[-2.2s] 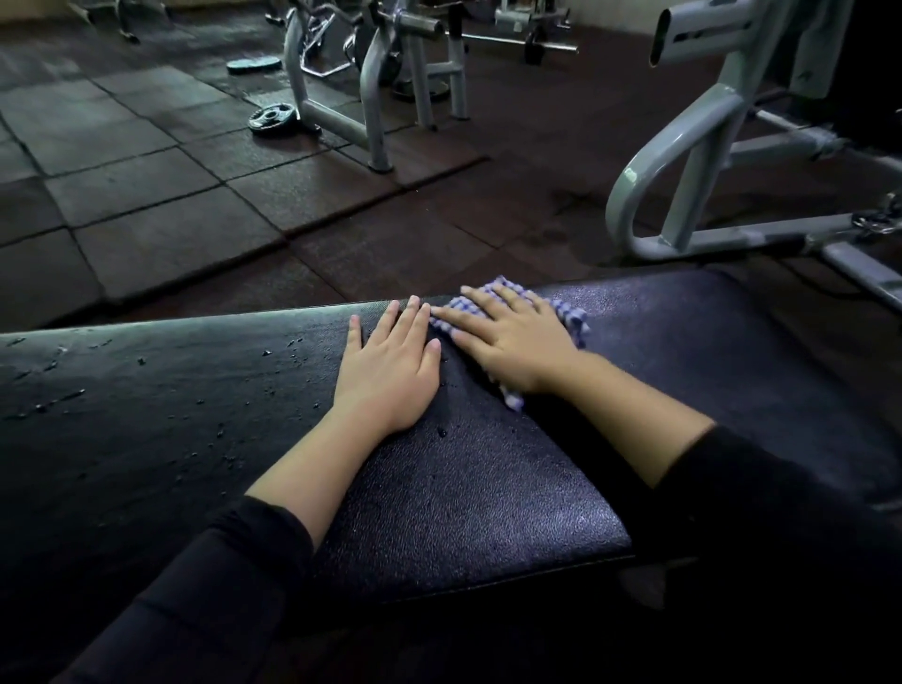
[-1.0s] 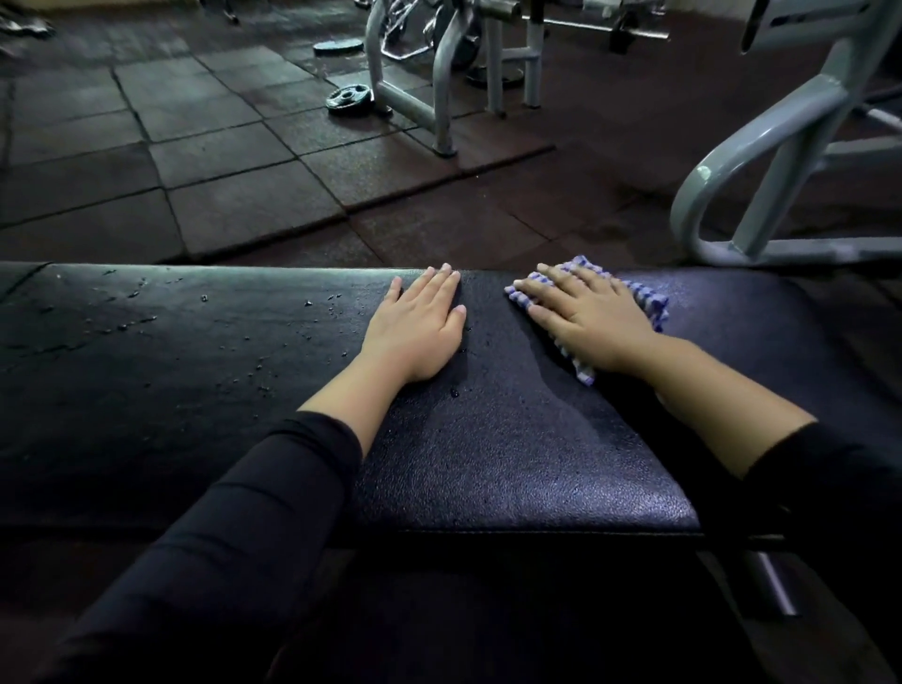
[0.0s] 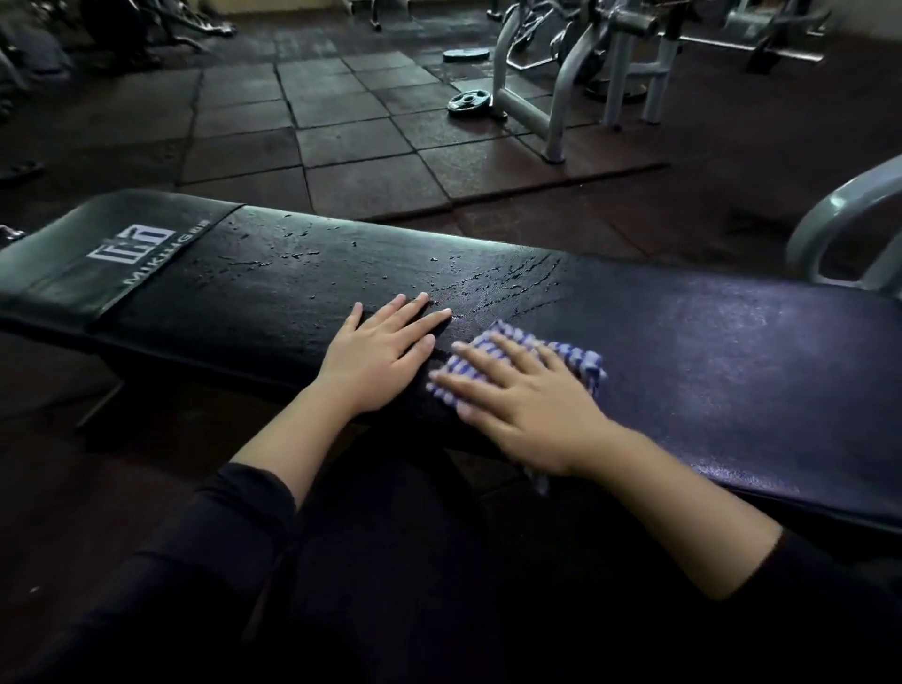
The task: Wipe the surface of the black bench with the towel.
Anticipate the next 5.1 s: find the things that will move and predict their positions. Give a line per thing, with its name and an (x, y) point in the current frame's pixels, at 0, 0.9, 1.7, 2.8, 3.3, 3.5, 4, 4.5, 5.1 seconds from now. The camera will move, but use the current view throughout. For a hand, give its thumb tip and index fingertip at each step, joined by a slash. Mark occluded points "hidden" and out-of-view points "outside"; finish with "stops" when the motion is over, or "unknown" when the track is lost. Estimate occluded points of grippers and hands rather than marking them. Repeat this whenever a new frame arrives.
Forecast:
purple and white checkered towel: (521, 384) (570, 362) (505, 354) (496, 260) (481, 268) (519, 253) (475, 256) (524, 270) (428, 288)
left hand: (430, 335)/(448, 302) (416, 326)/(430, 294) (408, 322)/(426, 294) (393, 283)/(393, 255) (398, 277)/(397, 250) (396, 277)/(396, 250) (394, 278)/(394, 250) (395, 278)/(395, 250) (326, 315)/(328, 284)
right hand: (464, 407)/(434, 370) (529, 374)/(492, 346) (459, 376)/(427, 344) (452, 262)/(433, 244) (434, 272)/(417, 251) (472, 248)/(460, 230) (431, 257)/(417, 238) (477, 274)/(461, 257) (379, 303)/(369, 272)

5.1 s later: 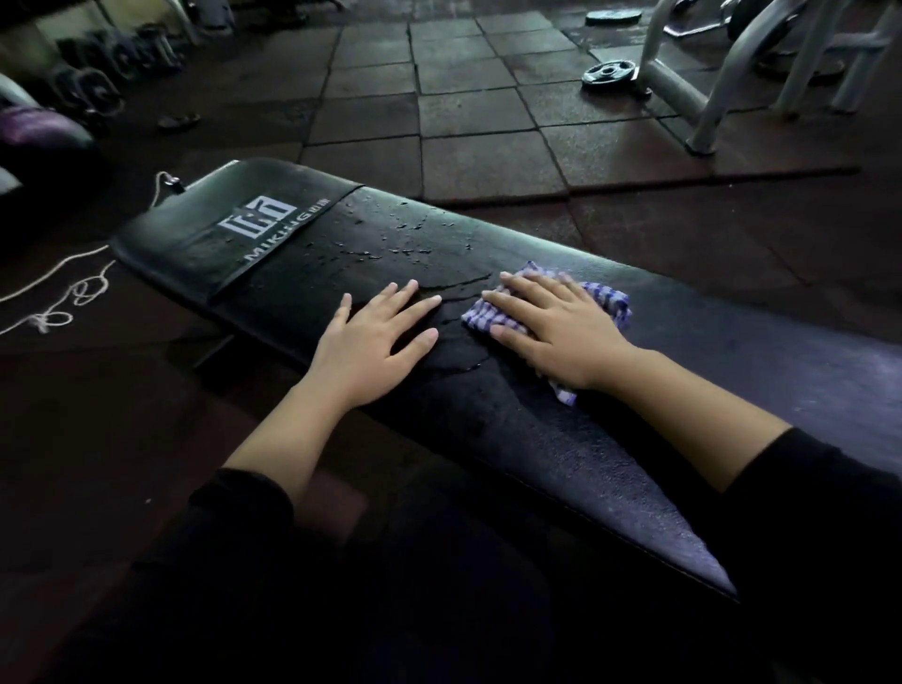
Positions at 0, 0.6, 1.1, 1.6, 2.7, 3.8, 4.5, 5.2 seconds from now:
purple and white checkered towel: (550, 317) (448, 391) (471, 344) (473, 350) (508, 301) (480, 232) (485, 235) (485, 242)
left hand: (431, 330)/(438, 293) (384, 320)/(404, 291) (377, 323)/(391, 288) (371, 320)/(390, 287) (413, 275)/(418, 245) (397, 258)/(393, 228) (399, 257)/(393, 227) (407, 259)/(397, 229)
right hand: (491, 328)/(484, 287) (390, 424)/(363, 384) (415, 368)/(390, 328) (434, 374)/(398, 343) (464, 316)/(439, 284) (434, 228)/(430, 208) (436, 225)/(437, 208) (435, 238)/(434, 216)

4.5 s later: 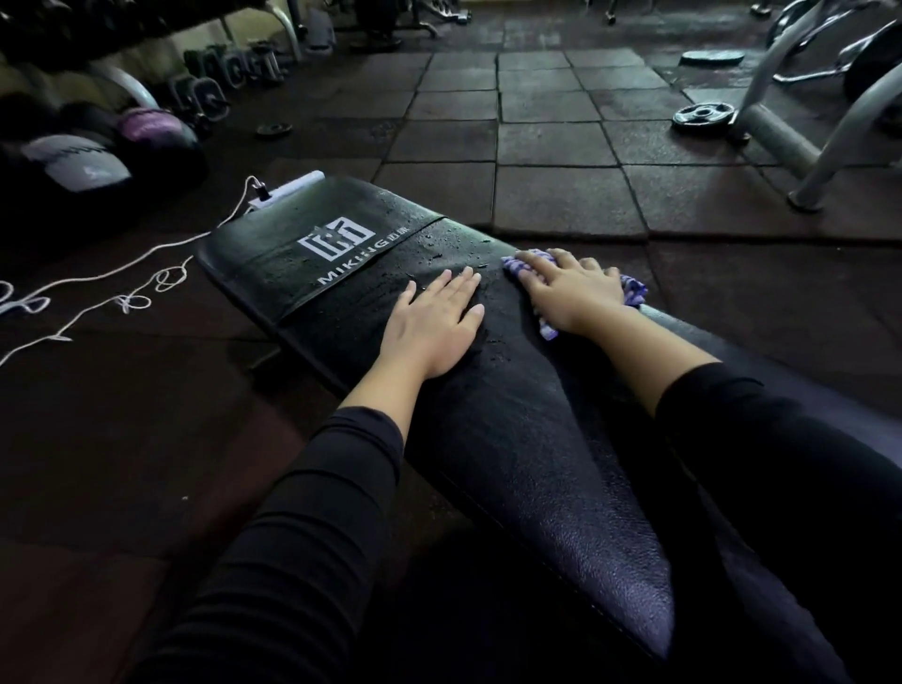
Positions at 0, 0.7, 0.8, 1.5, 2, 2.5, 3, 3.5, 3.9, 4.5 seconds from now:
purple and white checkered towel: (572, 288) (573, 297) (573, 296) (550, 283) (554, 290) (517, 300) (515, 317) (470, 344) (433, 341) (403, 338)
left hand: (476, 302)/(473, 267) (484, 305)/(476, 270) (487, 305)/(478, 269) (479, 288)/(490, 252) (472, 288)/(484, 255) (421, 285)/(440, 258) (414, 277)/(438, 254) (412, 274)/(437, 254) (411, 276)/(436, 254) (392, 286)/(414, 263)
right hand: (520, 272)/(521, 252) (518, 286)/(519, 260) (520, 287)/(519, 260) (508, 277)/(513, 254) (508, 279)/(517, 251) (472, 297)/(466, 265) (478, 315)/(477, 284) (438, 355)/(424, 323) (393, 356)/(382, 329) (354, 349)/(358, 314)

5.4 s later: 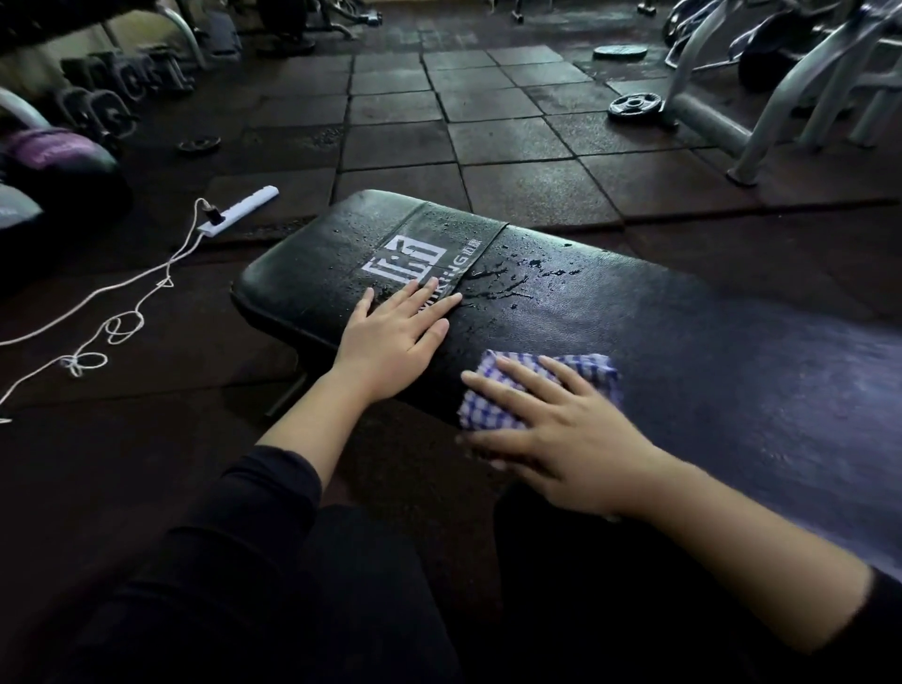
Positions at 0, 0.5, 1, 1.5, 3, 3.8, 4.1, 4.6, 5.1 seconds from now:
purple and white checkered towel: (541, 405) (516, 388) (541, 352) (614, 337) (552, 251) (556, 245) (579, 265) (555, 246) (526, 252)
left hand: (442, 319)/(457, 288) (439, 319)/(456, 288) (441, 317)/(458, 288) (464, 301)/(474, 273) (481, 271)/(474, 238) (482, 270)/(473, 238) (482, 270)/(473, 237) (452, 291)/(455, 258) (403, 307)/(423, 280)
right hand: (501, 462)/(466, 438) (466, 428)/(430, 396) (501, 375)/(461, 345) (580, 356)/(537, 329) (502, 249)/(493, 229) (514, 239)/(505, 215) (524, 266)/(515, 240) (508, 235)/(509, 214) (473, 255)/(469, 230)

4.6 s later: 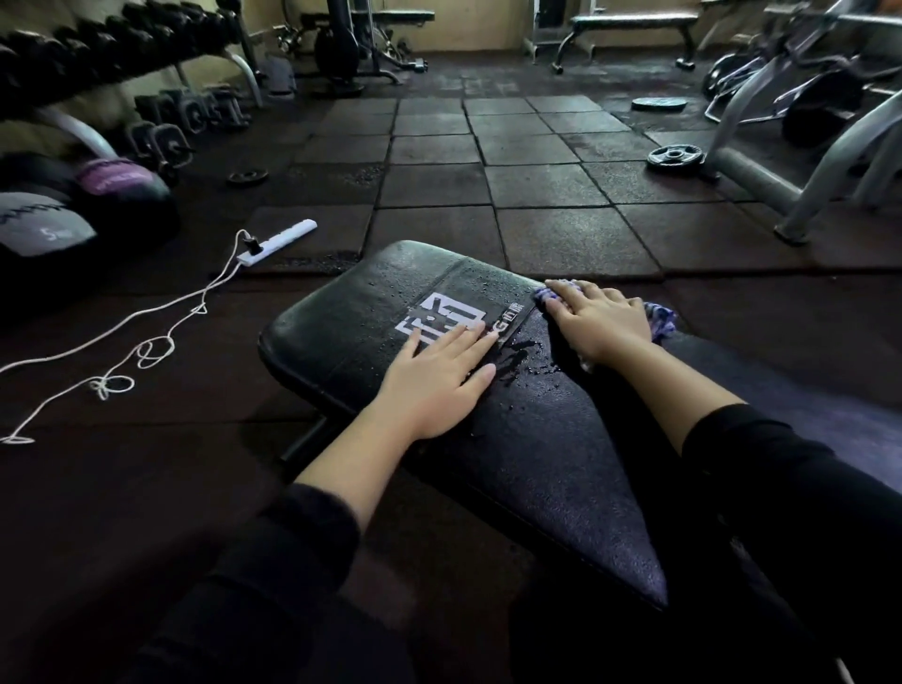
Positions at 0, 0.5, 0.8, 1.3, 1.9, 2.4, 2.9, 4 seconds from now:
purple and white checkered towel: (603, 316) (573, 322) (558, 419) (500, 435) (505, 439) (563, 381) (522, 310) (493, 290)
left hand: (491, 363)/(496, 325) (438, 381)/(460, 348) (431, 380)/(455, 346) (424, 379)/(443, 341) (412, 373)/(431, 340) (415, 368)/(428, 336) (447, 340)/(442, 305) (450, 328)/(426, 288)
right hand: (552, 301)/(554, 277) (515, 322)/(511, 294) (528, 442)/(482, 407) (448, 468)/(420, 409) (452, 469)/(415, 425) (514, 381)/(485, 355) (470, 315)/(460, 283) (445, 300)/(433, 272)

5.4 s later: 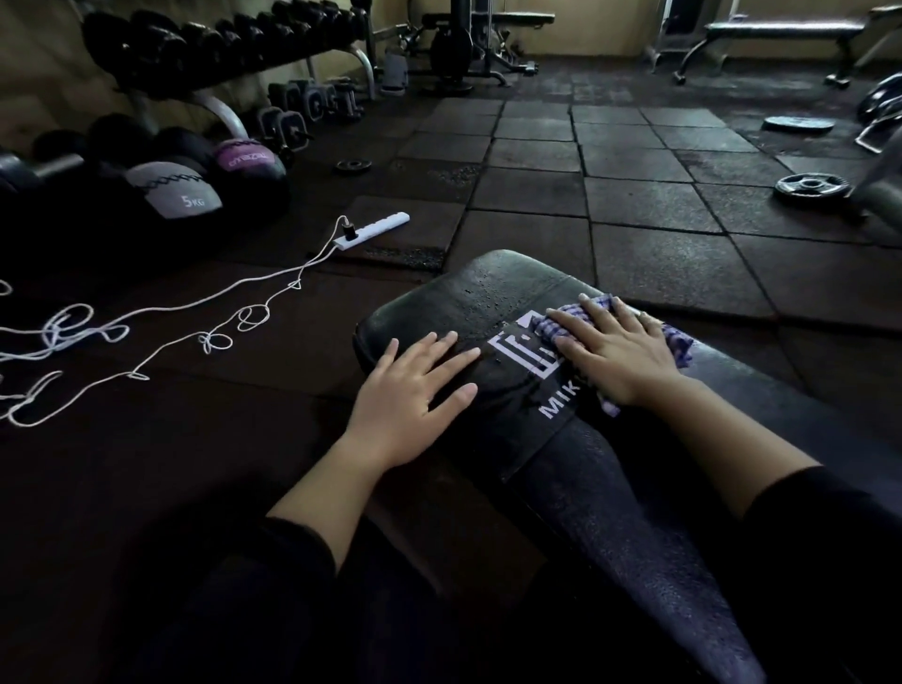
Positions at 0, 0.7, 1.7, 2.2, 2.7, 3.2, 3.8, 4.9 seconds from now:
purple and white checkered towel: (613, 343) (593, 365) (543, 396) (517, 369) (499, 410) (520, 407) (555, 342) (555, 287)
left hand: (471, 385)/(477, 347) (450, 371)/(453, 331) (436, 367)/(450, 330) (408, 353)/(424, 326) (404, 350)/(419, 326) (398, 346)/(418, 325) (420, 335)/(424, 308) (456, 301)/(449, 271)
right hand: (559, 339)/(551, 308) (546, 364)/(528, 327) (502, 409)/(466, 373) (461, 372)/(445, 339) (460, 430)/(428, 392) (493, 424)/(456, 387) (505, 346)/(493, 314) (513, 291)/(503, 267)

